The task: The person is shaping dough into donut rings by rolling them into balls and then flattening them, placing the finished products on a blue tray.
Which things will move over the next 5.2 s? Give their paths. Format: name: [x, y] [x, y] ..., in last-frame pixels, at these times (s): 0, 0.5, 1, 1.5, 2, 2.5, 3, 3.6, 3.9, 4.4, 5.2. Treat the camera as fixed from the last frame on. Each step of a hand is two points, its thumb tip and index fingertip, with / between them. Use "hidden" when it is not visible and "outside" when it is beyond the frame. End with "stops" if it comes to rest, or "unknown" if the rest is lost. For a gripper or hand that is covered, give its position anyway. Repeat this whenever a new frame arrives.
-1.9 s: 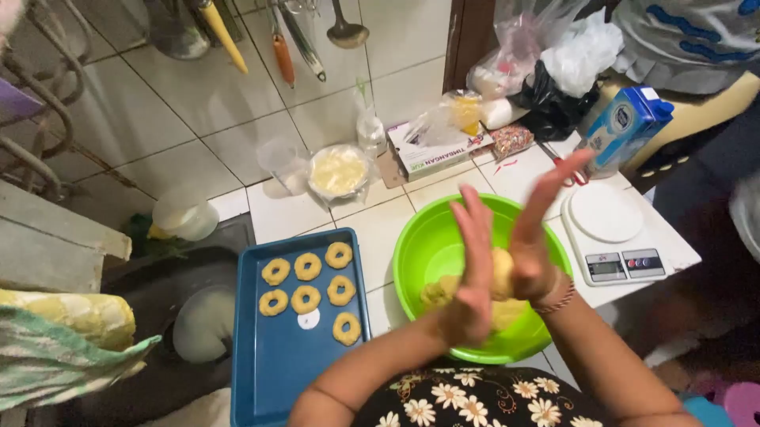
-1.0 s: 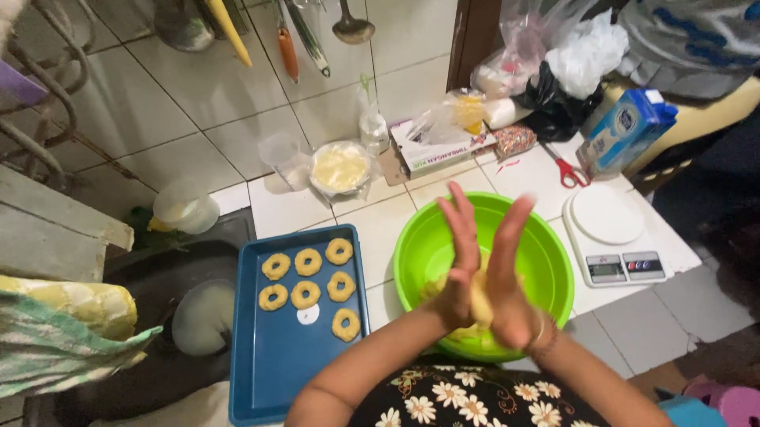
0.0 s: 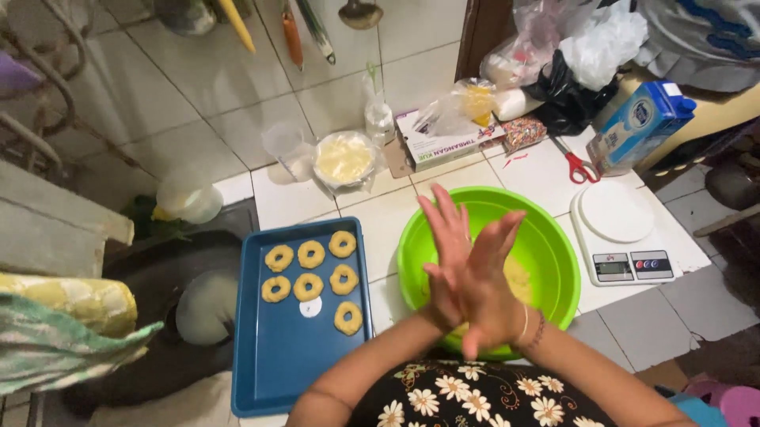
small piece of yellow dough: [472, 277] [476, 271] [460, 297] [466, 290] [473, 283] [479, 276] [475, 259] [472, 258] [490, 262] [467, 250] [475, 243]
left hand: [421, 271]/[420, 195] [448, 269]/[438, 211] [404, 256]/[405, 183] [429, 244]/[448, 200] [416, 226]/[434, 174] [432, 249]/[423, 178] [422, 224]/[471, 200] [412, 251]/[449, 183] [463, 282]/[453, 205] [414, 236]/[422, 178] [445, 231]/[452, 212]
right hand: [471, 352]/[457, 247] [504, 279]/[502, 163] [464, 334]/[458, 230] [474, 275]/[466, 166] [452, 343]/[428, 226] [456, 295]/[455, 177] [456, 182]/[477, 134] [494, 216]/[478, 154] [535, 274]/[512, 166] [530, 249]/[519, 145] [471, 258]/[488, 228]

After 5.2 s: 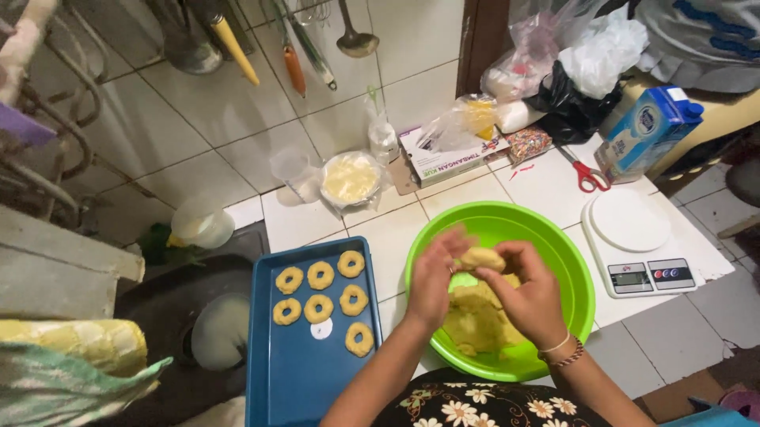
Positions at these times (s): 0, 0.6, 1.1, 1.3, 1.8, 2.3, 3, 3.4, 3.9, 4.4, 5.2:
small piece of yellow dough: [481, 260] [486, 268] [491, 273] [501, 273] [476, 256] [482, 265] [478, 268] [486, 273] [485, 272] [492, 280] [484, 268]
left hand: [450, 249]/[456, 229] [481, 275]/[486, 259] [490, 277]/[479, 268] [492, 287]/[492, 275] [477, 266]/[471, 254] [482, 270]/[474, 234] [487, 281]/[481, 256] [477, 275]/[467, 249] [475, 276]/[471, 255] [498, 300]/[483, 260] [486, 270]/[482, 259]
right hand: [477, 275]/[494, 244] [495, 273]/[506, 245] [496, 285]/[490, 268] [515, 277]/[500, 267] [480, 298]/[478, 250] [483, 298]/[483, 251] [483, 297]/[478, 259] [484, 291]/[483, 266] [490, 283]/[492, 264] [491, 286]/[492, 262] [495, 272]/[500, 243]

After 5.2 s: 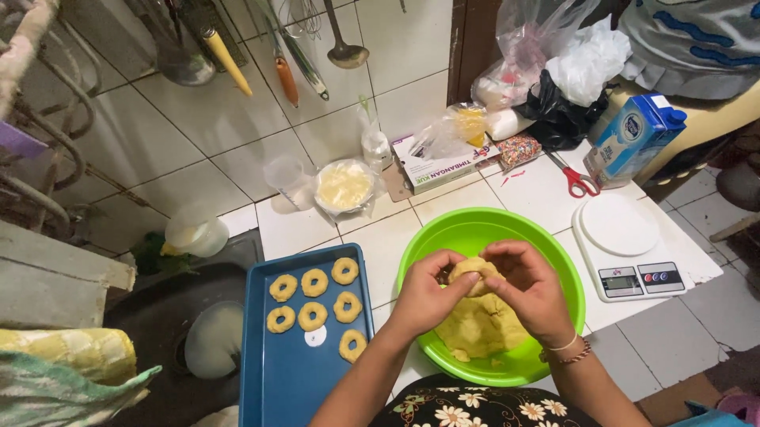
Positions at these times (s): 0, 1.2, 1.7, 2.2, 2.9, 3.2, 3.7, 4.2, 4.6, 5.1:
left hand: [476, 277]/[472, 266] [471, 269]/[470, 248] [476, 279]/[474, 251] [480, 285]/[477, 257] [471, 270]/[469, 247] [483, 289]/[476, 245] [473, 265]/[471, 243] [472, 270]/[469, 249] [466, 268]/[462, 252] [474, 278]/[471, 266]
right hand: [485, 279]/[489, 250] [484, 279]/[499, 245] [488, 278]/[497, 246] [493, 275]/[503, 244] [472, 288]/[485, 246] [485, 277]/[489, 244] [480, 280]/[488, 238] [475, 292]/[477, 247] [490, 268]/[480, 251] [492, 264]/[484, 245]

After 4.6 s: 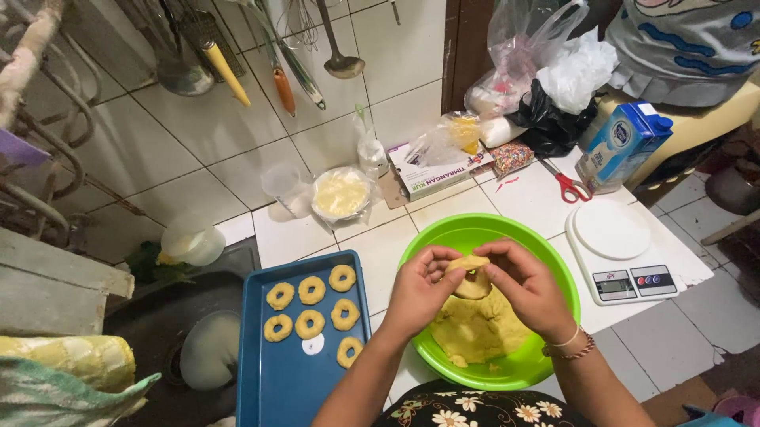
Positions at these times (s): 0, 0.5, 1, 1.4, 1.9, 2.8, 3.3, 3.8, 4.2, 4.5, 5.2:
small piece of yellow dough: [470, 276] [470, 280] [450, 276] [298, 328] [315, 352] [313, 359] [311, 359] [322, 360] [313, 362] [315, 361] [414, 328]
left hand: [464, 269]/[459, 253] [471, 279]/[469, 267] [448, 283]/[435, 247] [300, 335]/[286, 318] [316, 348]/[306, 341] [309, 380]/[319, 359] [304, 374]/[312, 357] [318, 378]/[330, 364] [300, 373]/[313, 367] [313, 360]/[302, 360] [416, 326]/[407, 306]
right hand: [487, 268]/[477, 252] [490, 264]/[480, 246] [462, 281]/[457, 256] [502, 293]/[489, 278] [496, 295]/[483, 281] [506, 289]/[494, 278] [502, 287]/[491, 277] [500, 289]/[489, 277] [507, 284]/[496, 274] [506, 284]/[496, 275] [418, 335]/[405, 298]

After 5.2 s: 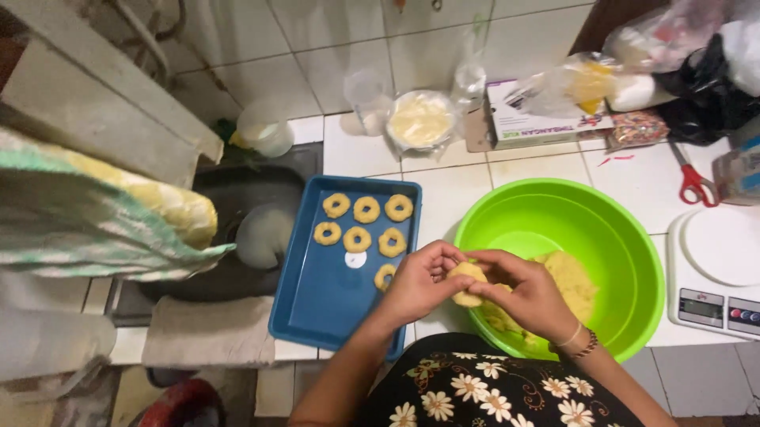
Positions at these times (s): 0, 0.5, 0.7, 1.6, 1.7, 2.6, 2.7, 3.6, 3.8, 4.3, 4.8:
small piece of yellow dough: [467, 283] [490, 279] [492, 285] [498, 274] [493, 274] [499, 270] [492, 265] [491, 284] [487, 286] [484, 268] [485, 272]
left hand: [470, 282]/[465, 259] [481, 282]/[467, 255] [490, 287]/[472, 266] [494, 295]/[484, 254] [487, 285]/[483, 246] [497, 292]/[493, 265] [488, 278]/[481, 254] [498, 287]/[490, 259] [496, 291]/[489, 260] [481, 261]/[476, 240] [493, 281]/[485, 246]
right hand: [469, 292]/[467, 252] [493, 285]/[491, 260] [492, 285]/[485, 268] [500, 277]/[498, 259] [496, 281]/[494, 258] [504, 270]/[505, 248] [496, 280]/[499, 249] [501, 269]/[491, 260] [507, 264]/[500, 274] [516, 264]/[491, 258] [488, 286]/[500, 252]

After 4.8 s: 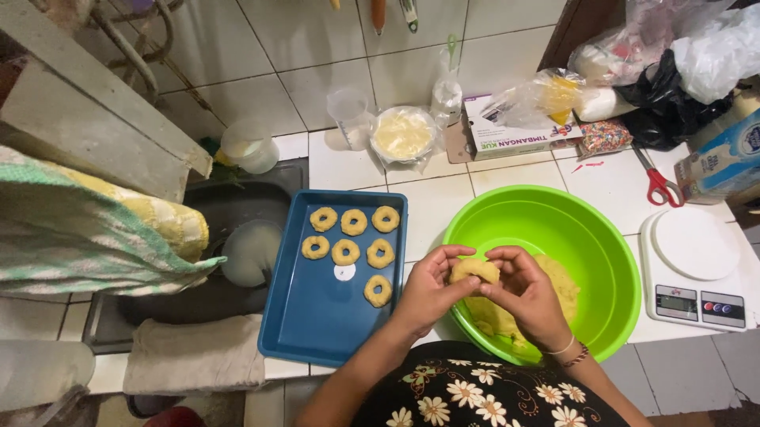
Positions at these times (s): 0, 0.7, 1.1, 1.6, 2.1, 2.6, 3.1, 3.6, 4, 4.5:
small piece of yellow dough: [475, 274] [474, 281] [476, 273] [478, 274] [469, 271] [465, 274] [449, 284] [351, 283] [344, 283] [340, 285]
left hand: [483, 282]/[474, 248] [471, 269]/[462, 256] [482, 292]/[473, 249] [472, 280]/[471, 255] [470, 277]/[464, 265] [470, 279]/[464, 262] [451, 292]/[447, 261] [352, 280]/[344, 269] [344, 281]/[336, 267] [331, 305]/[339, 284]
right hand: [479, 287]/[488, 254] [475, 290]/[471, 265] [486, 276]/[486, 260] [487, 273]/[489, 251] [472, 288]/[475, 250] [470, 294]/[471, 254] [467, 306]/[464, 257] [499, 299]/[489, 269] [503, 299]/[493, 276] [536, 290]/[529, 269]

